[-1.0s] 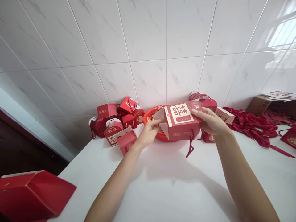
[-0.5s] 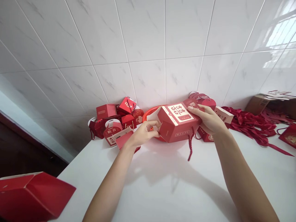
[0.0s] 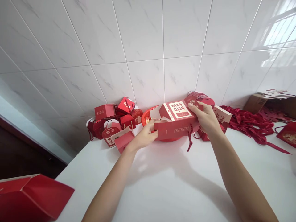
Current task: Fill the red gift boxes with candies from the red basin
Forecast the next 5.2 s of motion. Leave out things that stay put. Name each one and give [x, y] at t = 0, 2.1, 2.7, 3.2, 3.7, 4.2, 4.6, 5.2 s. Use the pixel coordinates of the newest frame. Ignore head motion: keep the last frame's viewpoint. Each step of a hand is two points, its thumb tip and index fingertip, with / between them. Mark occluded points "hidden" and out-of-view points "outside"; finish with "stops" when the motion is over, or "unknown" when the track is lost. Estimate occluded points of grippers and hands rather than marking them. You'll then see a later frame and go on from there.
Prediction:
large red gift box with cream label and cord handles: [176, 120] [156, 90] hidden hidden [73, 161] stops
plain red gift box with oval window: [36, 199] [36, 199] [36, 199] [36, 199] [36, 199] [44, 204] [101, 191] [167, 151]
left hand: [163, 132]/[166, 125] [138, 87]/[125, 70] unknown
right hand: [188, 102]/[185, 105] [183, 110]/[182, 103] [184, 110]/[182, 109] [181, 112]/[180, 113] [181, 114]/[180, 113] [179, 116]/[176, 116] [174, 123]/[172, 123] [168, 140]/[166, 138]

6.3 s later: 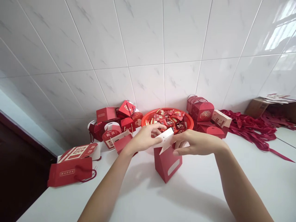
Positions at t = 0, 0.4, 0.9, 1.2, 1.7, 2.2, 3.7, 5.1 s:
handful of yellow and red wrapped candies: hidden hidden hidden hidden [169, 116] [167, 115] [177, 114] [181, 113]
left hand: [164, 141]/[168, 130] [167, 121]/[167, 120] [171, 135]/[172, 135] [170, 132]/[171, 131] [171, 120]/[170, 110] [170, 119]/[168, 109] [169, 120]/[170, 115] [171, 130]/[173, 131]

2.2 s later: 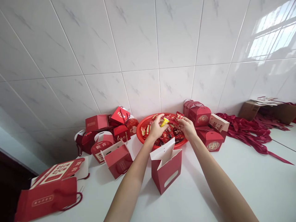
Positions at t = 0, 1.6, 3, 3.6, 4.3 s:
handful of yellow and red wrapped candies: [165, 121] [176, 120] [180, 119] [174, 122] [174, 122]
left hand: [167, 126]/[165, 114] [167, 126]/[167, 121] [169, 138]/[172, 138] [167, 121]/[164, 122] [167, 119]/[166, 118]
right hand: [175, 120]/[180, 121] [173, 120]/[172, 120] [178, 117]/[180, 119] [172, 120]/[172, 121] [170, 124]/[170, 123]

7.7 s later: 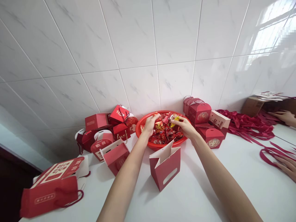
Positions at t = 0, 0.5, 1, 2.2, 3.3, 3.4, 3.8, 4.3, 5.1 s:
handful of yellow and red wrapped candies: [175, 119] [176, 119] [177, 118] [196, 124] [171, 135] [168, 136] hidden hidden [164, 174]
left hand: [163, 114]/[162, 116] [170, 124]/[167, 121] [162, 119]/[162, 118] [163, 153]/[165, 150] [164, 159]/[166, 142] [164, 159]/[166, 144] [164, 158]/[165, 142] [164, 157]/[165, 142] [155, 149]/[163, 148]
right hand: [170, 121]/[171, 120] [171, 119]/[173, 119] [173, 116]/[174, 118] [183, 133]/[186, 126] [162, 143]/[170, 142] [159, 145]/[167, 142] [159, 137]/[162, 135] [162, 138]/[163, 139] [168, 141]/[177, 147]

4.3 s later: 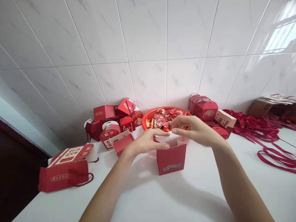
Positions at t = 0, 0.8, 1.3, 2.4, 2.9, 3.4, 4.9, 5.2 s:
plain red gift box with oval window: [171, 156] [170, 153] [171, 154] [242, 136] [241, 141] stops
small red gift box with arched flap and cord handles: [123, 143] [123, 143] [123, 143] [123, 143] [123, 143] [123, 143] [164, 163] [180, 154]
left hand: [171, 147]/[172, 135] [162, 140]/[170, 140] [167, 145]/[173, 146] unknown
right hand: [171, 129]/[171, 130] [176, 133]/[183, 140] [175, 138]/[180, 141] [245, 129]/[248, 128] [241, 131]/[246, 131] [186, 153]/[181, 150] [174, 156]/[168, 150] [189, 143]/[179, 145]

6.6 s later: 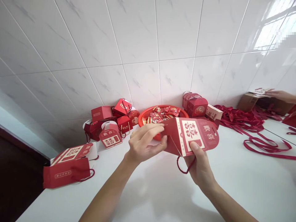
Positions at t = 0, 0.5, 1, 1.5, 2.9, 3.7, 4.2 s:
small red gift box with arched flap and cord handles: [189, 136] [201, 132] [196, 130] [197, 126] [192, 128] [194, 129] [186, 132]
left hand: [165, 133]/[165, 132] [182, 139]/[181, 128] [180, 139]/[173, 134] [180, 141]/[180, 146] [170, 132]/[170, 121] [166, 122]/[167, 129] [169, 138]/[175, 135]
right hand: [190, 140]/[186, 128] [189, 139]/[192, 127] [188, 138]/[190, 126] [199, 129]/[196, 122] [189, 133]/[189, 126] [185, 138]/[188, 125] [181, 143]/[180, 133]

